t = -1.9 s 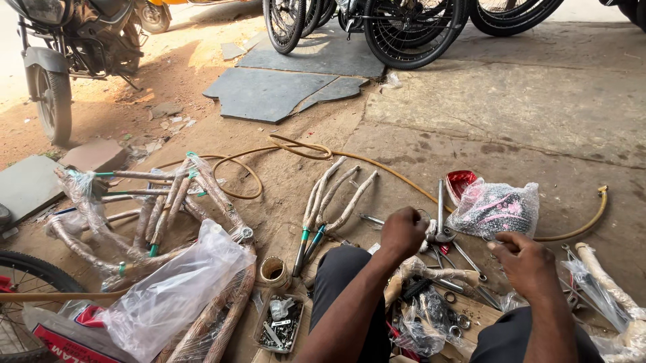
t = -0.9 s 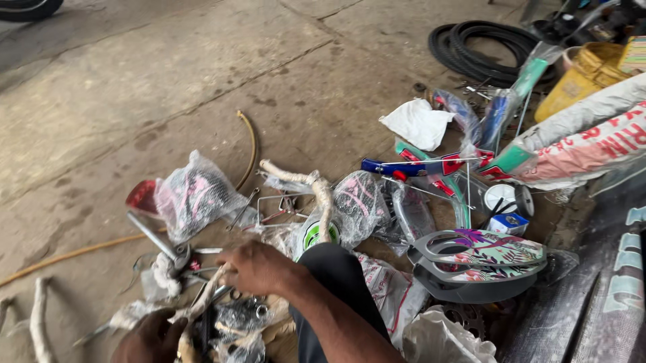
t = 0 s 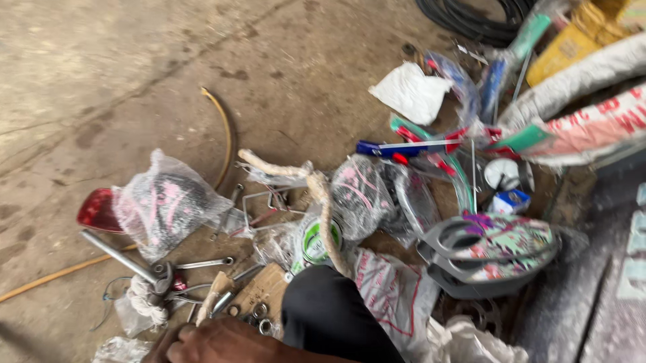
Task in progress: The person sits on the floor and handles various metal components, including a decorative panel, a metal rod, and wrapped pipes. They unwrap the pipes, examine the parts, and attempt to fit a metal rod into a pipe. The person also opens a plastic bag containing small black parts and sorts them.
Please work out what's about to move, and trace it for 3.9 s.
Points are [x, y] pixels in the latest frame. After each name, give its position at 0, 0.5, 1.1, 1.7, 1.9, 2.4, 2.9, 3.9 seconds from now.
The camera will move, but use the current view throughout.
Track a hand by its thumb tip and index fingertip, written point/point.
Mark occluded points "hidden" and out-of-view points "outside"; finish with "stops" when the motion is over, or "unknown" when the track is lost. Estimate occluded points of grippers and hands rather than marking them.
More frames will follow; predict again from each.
bubble-wrapped black and pink saddle: [360, 192] [360, 192] [360, 192] [360, 192] [360, 188] [346, 202] [360, 247] [361, 238]
clear plastic bag of black parts: [396, 202] [396, 202] [396, 202] [396, 202] [396, 202] [396, 202] [396, 202] [392, 188]
left hand: [192, 327]/[181, 317] [198, 330]/[186, 320] [214, 349]/[206, 331] [216, 324]/[207, 316] [222, 308]/[213, 302] [249, 293]/[241, 289] [254, 299]/[244, 294] [247, 299]/[237, 296]
right hand: [185, 361]/[184, 350] outside outside/[272, 360] [386, 205]/[396, 207] [378, 199]/[390, 202] [324, 243]/[338, 235] [381, 233]/[377, 229] [406, 184]/[403, 183]

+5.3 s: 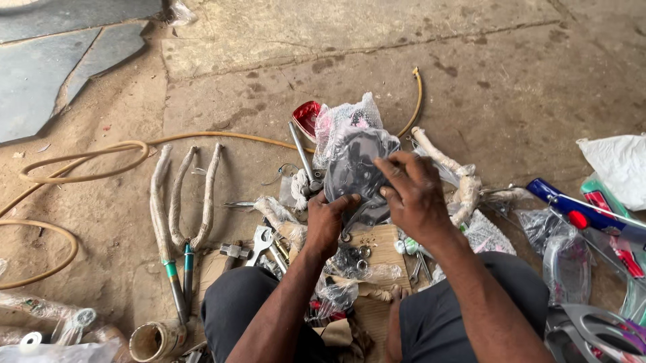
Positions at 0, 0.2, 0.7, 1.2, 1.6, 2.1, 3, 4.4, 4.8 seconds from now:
clear plastic bag of black parts: [358, 173] [368, 183] [385, 199] [379, 214] [392, 204] [411, 202] [400, 253] [359, 241] [356, 247]
left hand: [353, 198]/[356, 196] [352, 200]/[358, 201] [354, 214]/[358, 205] [350, 194]/[336, 179] [379, 212]/[381, 194] [389, 227]/[385, 200] [371, 276]/[365, 275] [344, 264]/[340, 271] [346, 275]/[351, 280]
right hand: [386, 188]/[379, 161] [386, 183]/[382, 162] [403, 171]/[406, 155] [371, 189]/[372, 182] [377, 190]/[376, 185] [389, 194]/[388, 192] [400, 202]/[401, 202] [368, 272]/[365, 261] [360, 275]/[362, 261]

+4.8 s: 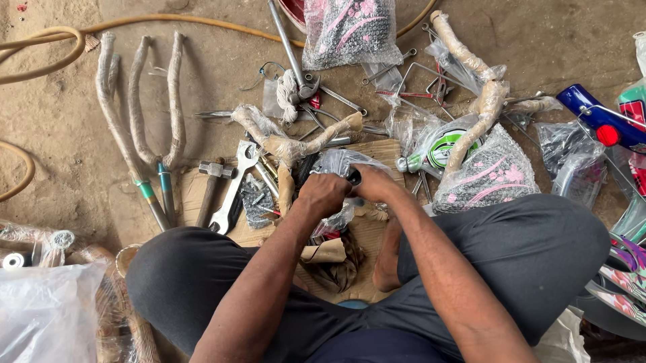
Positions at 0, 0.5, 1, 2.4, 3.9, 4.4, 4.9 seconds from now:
clear plastic bag of black parts: [345, 167] [346, 160] [356, 159] [353, 164] [341, 174] [339, 173] [358, 164]
left hand: [334, 192]/[339, 197] [330, 193]/[332, 191] [335, 163]/[332, 155] [319, 161]/[316, 154] [313, 181]/[317, 177] [309, 171]/[310, 168] [314, 169]/[311, 165]
right hand: [349, 192]/[352, 176] [363, 165]/[364, 153] [364, 179]/[359, 173] [372, 168]/[359, 155] [344, 160]/[332, 154] [345, 163]/[322, 153] [337, 166]/[336, 165]

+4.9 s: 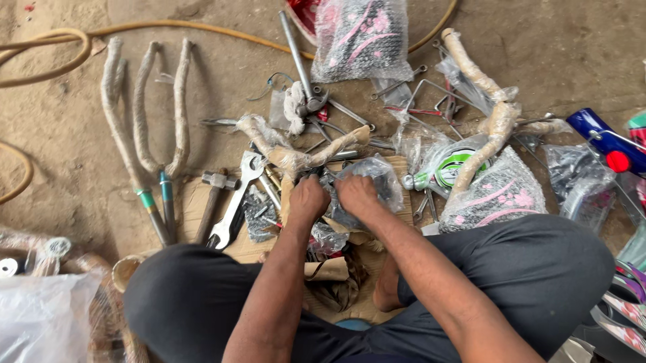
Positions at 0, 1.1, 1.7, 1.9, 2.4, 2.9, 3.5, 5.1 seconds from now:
clear plastic bag of black parts: [365, 186] [344, 206] [328, 218] [321, 215] [324, 201] [333, 219] [321, 148] hidden
left hand: [320, 189]/[317, 184] [341, 204]/[330, 184] [286, 197]/[288, 194] [270, 194]/[268, 192] [294, 182]/[290, 190] [289, 159]/[296, 160] [350, 167]/[332, 148] unknown
right hand: [344, 187]/[343, 185] [357, 208]/[354, 205] [399, 222]/[401, 219] [430, 206]/[436, 196] [329, 227]/[315, 218] [368, 224]/[363, 224] [338, 163]/[343, 159] [560, 126]/[558, 122]

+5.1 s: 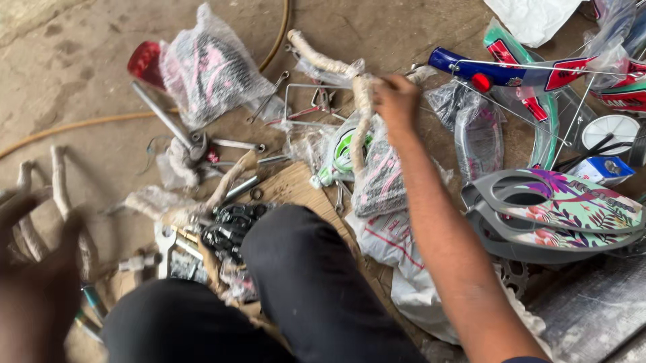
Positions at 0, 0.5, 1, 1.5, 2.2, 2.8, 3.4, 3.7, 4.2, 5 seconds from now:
clear plastic bag of black parts and cables: [451, 103] [454, 87] [459, 79] [366, 80] [221, 216] [252, 245] [227, 263] [227, 262] [232, 197] [200, 260]
right hand: [375, 86]/[375, 82] [433, 102]/[443, 77] [453, 83]/[455, 70] [416, 78]/[379, 58] [215, 192]/[205, 177] [177, 176]/[185, 166] [163, 181]/[162, 170] [188, 161]/[192, 150] [239, 112]/[245, 112] [201, 260]/[194, 241]

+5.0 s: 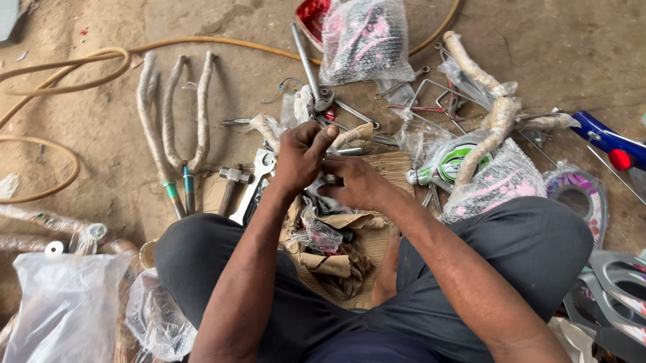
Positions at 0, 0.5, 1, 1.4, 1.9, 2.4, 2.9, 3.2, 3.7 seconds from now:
clear plastic bag of black parts and cables: [325, 192] [323, 197] [322, 189] [316, 216] [312, 206] [314, 216] [325, 166] [330, 156] [336, 164]
left hand: [330, 129]/[316, 148] [287, 115]/[279, 142] [309, 133]/[306, 151] [324, 185]/[311, 188] [295, 194]/[296, 181] [326, 180]/[323, 172] [286, 169]/[281, 175] [259, 168]/[255, 175] [311, 177]/[293, 173]
right hand: [323, 192]/[323, 175] [329, 196]/[345, 197] [360, 182]/[350, 178] [330, 213]/[326, 199] [315, 197]/[320, 184] [307, 186]/[306, 178] [354, 146]/[351, 139] [379, 140]/[378, 139] [383, 143]/[384, 144]

